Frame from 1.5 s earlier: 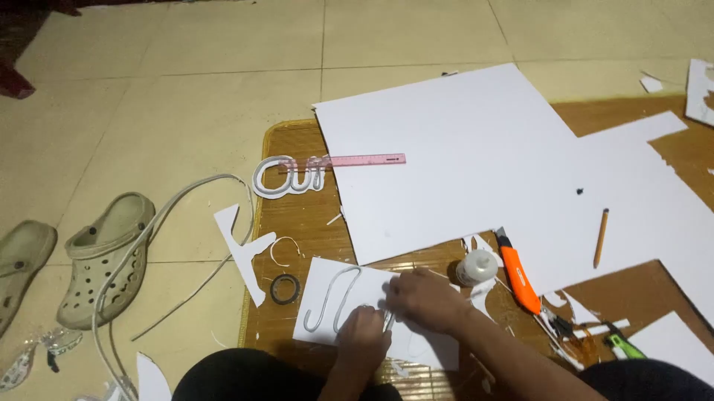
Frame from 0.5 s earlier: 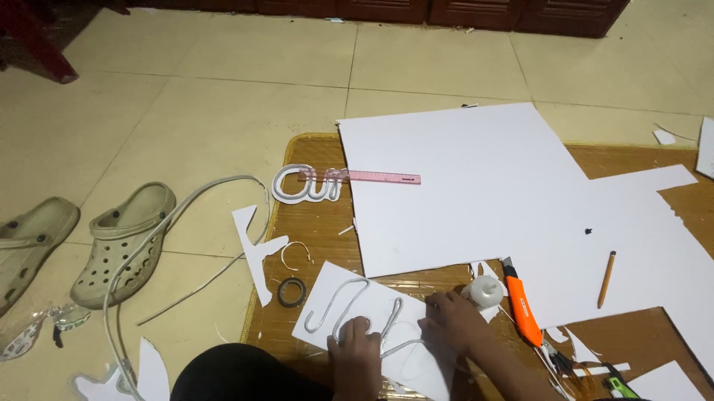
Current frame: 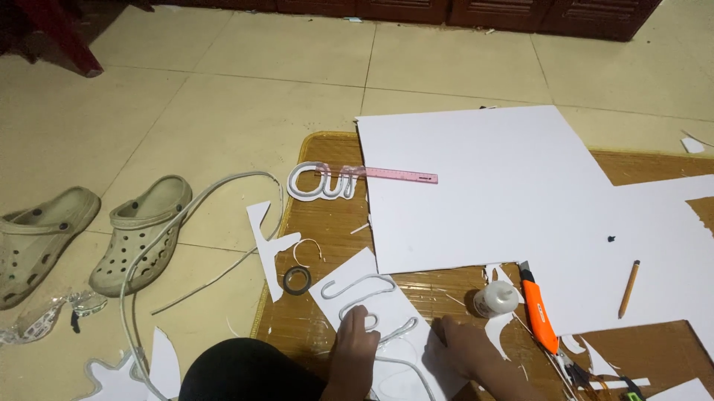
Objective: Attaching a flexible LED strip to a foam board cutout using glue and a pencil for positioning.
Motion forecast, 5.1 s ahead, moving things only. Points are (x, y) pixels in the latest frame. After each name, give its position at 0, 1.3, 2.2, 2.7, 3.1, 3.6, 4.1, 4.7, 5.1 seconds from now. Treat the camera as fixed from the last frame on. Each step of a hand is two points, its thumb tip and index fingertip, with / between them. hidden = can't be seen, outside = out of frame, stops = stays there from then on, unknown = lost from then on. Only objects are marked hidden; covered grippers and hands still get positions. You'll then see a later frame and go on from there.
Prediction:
flexible LED strip: (390, 332) (382, 308) stops
left hand: (370, 338)/(368, 345) (377, 329)/(377, 321) (372, 333)/(374, 318) (369, 331)/(376, 317) (366, 333)/(372, 327) (369, 331)/(374, 322) (374, 330)/(386, 325) (370, 335)/(379, 322) (370, 332)/(378, 328)
right hand: (432, 344)/(442, 338) (394, 347)/(395, 336) (408, 341)/(399, 327) (405, 335)/(399, 321) (410, 347)/(396, 324) (407, 345)/(393, 323) (396, 337)/(397, 327) (401, 337)/(397, 320) (406, 334)/(403, 328)

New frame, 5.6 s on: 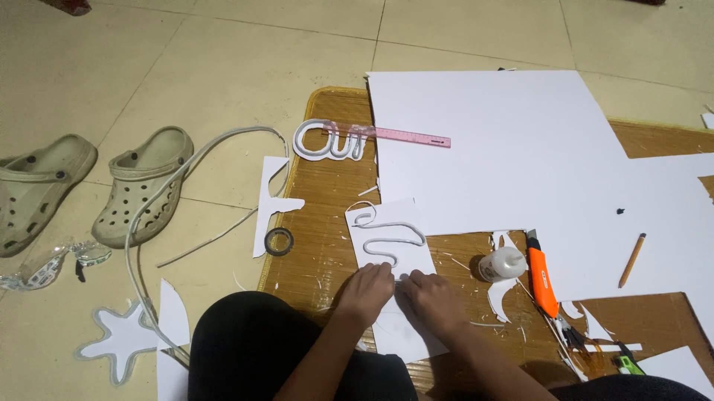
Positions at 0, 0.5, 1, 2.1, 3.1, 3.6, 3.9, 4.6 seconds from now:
left hand: (381, 286)/(383, 281) (378, 288)/(383, 286) (376, 285)/(382, 279) (393, 274)/(388, 281) (397, 261)/(400, 268) (382, 271)/(386, 279) (342, 250)/(349, 249) (343, 209)/(345, 218)
right hand: (406, 291)/(406, 280) (404, 300)/(402, 281) (401, 295)/(404, 289) (405, 278)/(404, 281) (405, 275)/(398, 276) (408, 283)/(405, 287) (402, 273)/(400, 277) (400, 258)/(395, 269)

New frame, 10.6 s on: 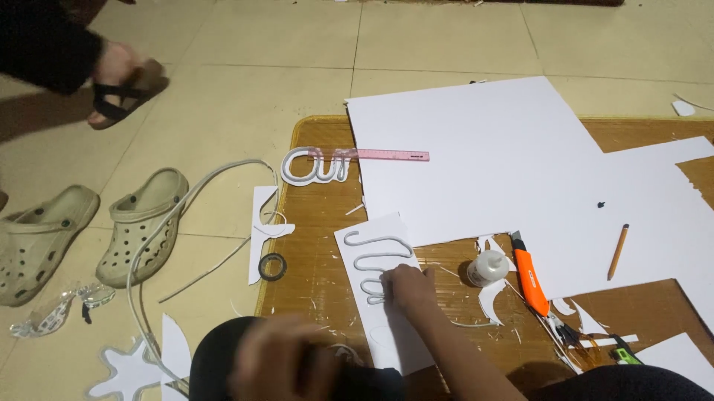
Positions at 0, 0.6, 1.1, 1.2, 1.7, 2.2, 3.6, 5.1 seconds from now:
small white foam board: (384, 295) (384, 295) (384, 295) (384, 295) (384, 295) (384, 292) (391, 289) (370, 281)
flexible LED strip: (374, 281) (369, 281) (369, 280) (370, 281) (373, 281) (374, 278) (395, 289) (387, 274)
left hand: (302, 351)/(282, 324) (244, 378)/(241, 363) (263, 375)/(248, 354) (259, 367)/(250, 354) (302, 351)/(267, 328) (371, 306)/(369, 291) (390, 300)/(384, 297) (383, 286)/(377, 292)
right hand: (394, 293)/(387, 292) (388, 293)/(388, 300) (387, 294)/(389, 302) (389, 296)/(390, 300) (393, 295)/(390, 299) (392, 292)/(389, 294) (424, 318)/(422, 320) (452, 280)/(496, 295)

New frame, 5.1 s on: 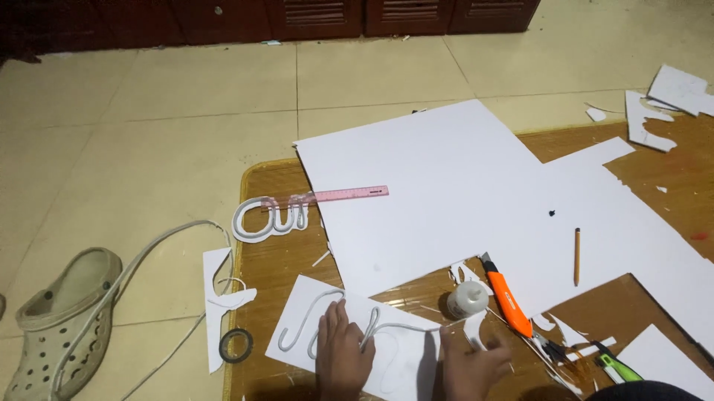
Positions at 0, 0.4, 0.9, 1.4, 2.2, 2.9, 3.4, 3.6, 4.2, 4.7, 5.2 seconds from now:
flexible LED strip: (369, 329) (365, 320) (363, 314) stops
white glue bottle: (467, 301) (479, 294) (424, 334) (413, 350) (409, 351) (408, 349) (405, 348) (405, 347) (479, 305) stops
left hand: (368, 344)/(362, 352) (365, 334)/(354, 338) stops
right hand: (441, 326)/(488, 334) (456, 305)/(489, 289) (411, 358)/(436, 330) (413, 377)/(427, 345) (409, 376)/(425, 346) (406, 367)/(424, 341) (405, 368)/(424, 342) (408, 369)/(426, 343) (463, 314)/(492, 297) (410, 327)/(415, 311) (395, 318)/(391, 310)

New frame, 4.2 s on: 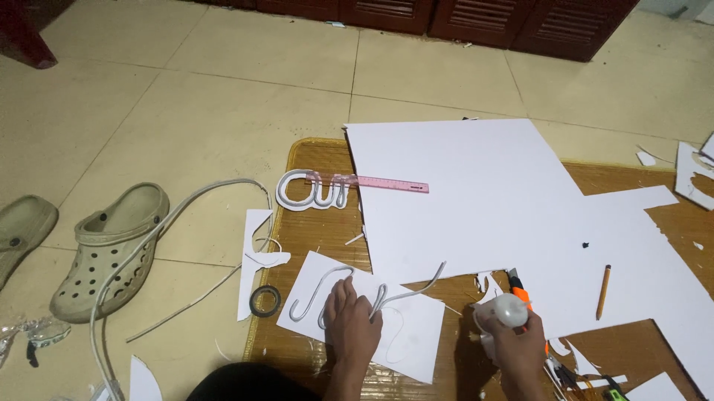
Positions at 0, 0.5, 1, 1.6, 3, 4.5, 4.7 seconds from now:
right hand: (483, 320)/(513, 311) (428, 323)/(435, 309) (413, 312)/(409, 304) (409, 325)/(409, 325) (409, 330)/(405, 336) (404, 349)/(398, 342) (409, 347)/(402, 339)

